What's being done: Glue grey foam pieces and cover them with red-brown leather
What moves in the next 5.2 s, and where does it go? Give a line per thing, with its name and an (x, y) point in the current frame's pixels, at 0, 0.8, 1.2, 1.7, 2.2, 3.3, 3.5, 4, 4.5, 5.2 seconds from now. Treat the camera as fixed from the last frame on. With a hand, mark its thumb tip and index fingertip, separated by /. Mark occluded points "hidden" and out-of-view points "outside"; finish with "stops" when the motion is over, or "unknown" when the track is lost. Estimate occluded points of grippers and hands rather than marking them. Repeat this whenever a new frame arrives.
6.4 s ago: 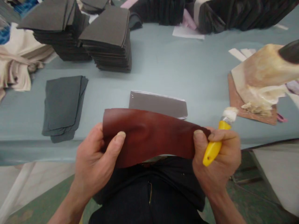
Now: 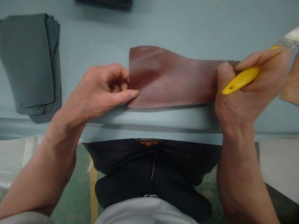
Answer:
yellow-handled glue brush: (259, 67) (267, 66) (264, 62) (265, 61) (273, 60) (270, 60) (272, 59) (270, 59) (274, 59) (269, 60)
left hand: (138, 95)/(127, 92) (136, 95)/(128, 92) (136, 92)/(129, 89) (134, 91)/(122, 87) (134, 90)/(124, 84) (137, 91)/(126, 86) (137, 91)/(127, 86) (135, 91)/(125, 86) (137, 91)/(129, 86) (140, 91)/(128, 87)
right hand: (226, 68)/(232, 69) (224, 72)/(234, 76) (221, 73)/(234, 74) (222, 72)/(240, 73) (229, 65)/(247, 68) (225, 68)/(242, 71) (226, 67)/(243, 71) (224, 70)/(242, 72) (225, 71)/(243, 74) (222, 73)/(236, 76)

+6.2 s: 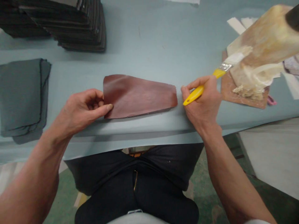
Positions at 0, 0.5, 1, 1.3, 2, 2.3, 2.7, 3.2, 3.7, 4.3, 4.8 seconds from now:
red-brown leather piece: (139, 96) (136, 98) (137, 98) (137, 98) (137, 97) (136, 97) (136, 98) (146, 94) (149, 93) (144, 99) (148, 98)
yellow-handled glue brush: (215, 76) (177, 90) (174, 91) (173, 91) (173, 90) (174, 91) (175, 90) (174, 91) (176, 94) (161, 94) (180, 90)
left hand: (112, 108)/(106, 107) (112, 108)/(106, 110) (109, 101)/(103, 90) (112, 110)/(115, 103) (114, 128)/(126, 97) (116, 118)/(126, 88) (120, 102)/(126, 79) (145, 108)/(145, 86) (148, 106)/(146, 82) (150, 113)/(147, 83) (148, 105)/(150, 84)
right hand: (184, 88)/(192, 88) (149, 104)/(155, 103) (150, 103)/(155, 103) (150, 102)/(155, 103) (147, 102)/(154, 102) (147, 103)/(154, 100) (148, 104)/(153, 102) (151, 103)/(153, 101) (151, 105)/(154, 104) (140, 108)/(147, 97) (161, 100)/(167, 94)

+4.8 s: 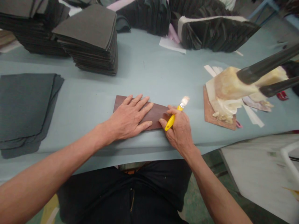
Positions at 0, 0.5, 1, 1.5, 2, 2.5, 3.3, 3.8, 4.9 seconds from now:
red-brown leather piece: (150, 116) (144, 114) (146, 113) (146, 117) (139, 116) (138, 116) (144, 115) (142, 116) (142, 119)
yellow-handled glue brush: (177, 113) (157, 100) (155, 101) (166, 105) (167, 105) (168, 106) (188, 113) (193, 116) (187, 118)
left hand: (150, 122)/(152, 104) (144, 119)/(151, 106) (144, 118)/(151, 103) (145, 116)/(143, 100) (134, 112)/(132, 96) (128, 110)/(127, 95) (165, 116)/(160, 100) (163, 116)/(160, 100) (113, 133)/(114, 113)
right hand: (161, 119)/(166, 114) (143, 100)/(147, 93) (140, 103)/(146, 97) (151, 110)/(156, 102) (150, 114)/(156, 105) (153, 115)/(158, 105) (178, 113)/(180, 107) (188, 117)/(184, 111) (176, 117)/(180, 114)

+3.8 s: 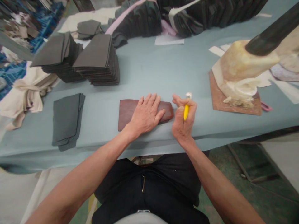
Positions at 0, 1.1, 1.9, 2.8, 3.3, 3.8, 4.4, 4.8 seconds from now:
red-brown leather piece: (145, 114) (141, 116) (140, 115) (140, 112) (139, 112) (136, 112) stops
yellow-handled glue brush: (187, 107) (181, 109) (178, 109) (176, 108) (174, 109) (162, 111) (158, 111) (158, 110)
left hand: (164, 111)/(159, 97) (120, 130)/(120, 115) (120, 132)/(122, 119) (120, 126)/(124, 120) (120, 125)/(124, 122) (119, 124)/(123, 123) (121, 126)/(123, 117) (121, 126)/(122, 114)
right hand: (180, 108)/(179, 103) (170, 110)/(176, 107) (166, 113)/(173, 107) (164, 113)/(170, 107) (161, 115)/(166, 108) (144, 127)/(152, 119) (145, 123)/(149, 117) (144, 122)/(149, 117)

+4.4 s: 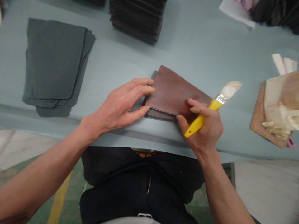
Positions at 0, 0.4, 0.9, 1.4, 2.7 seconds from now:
red-brown leather piece: (178, 96) (177, 95) (180, 93) (178, 93) (185, 90)
grey foam piece: (164, 113) (165, 111) (171, 107) (170, 111) (179, 92)
left hand: (147, 109)/(157, 97) (146, 109)/(157, 92) (146, 101)/(153, 86) (150, 101)/(154, 83) (158, 101)/(164, 77)
right hand: (177, 115)/(190, 110) (177, 114)/(191, 110) (184, 111)/(192, 111) (180, 116)/(192, 114) (181, 115)/(189, 115)

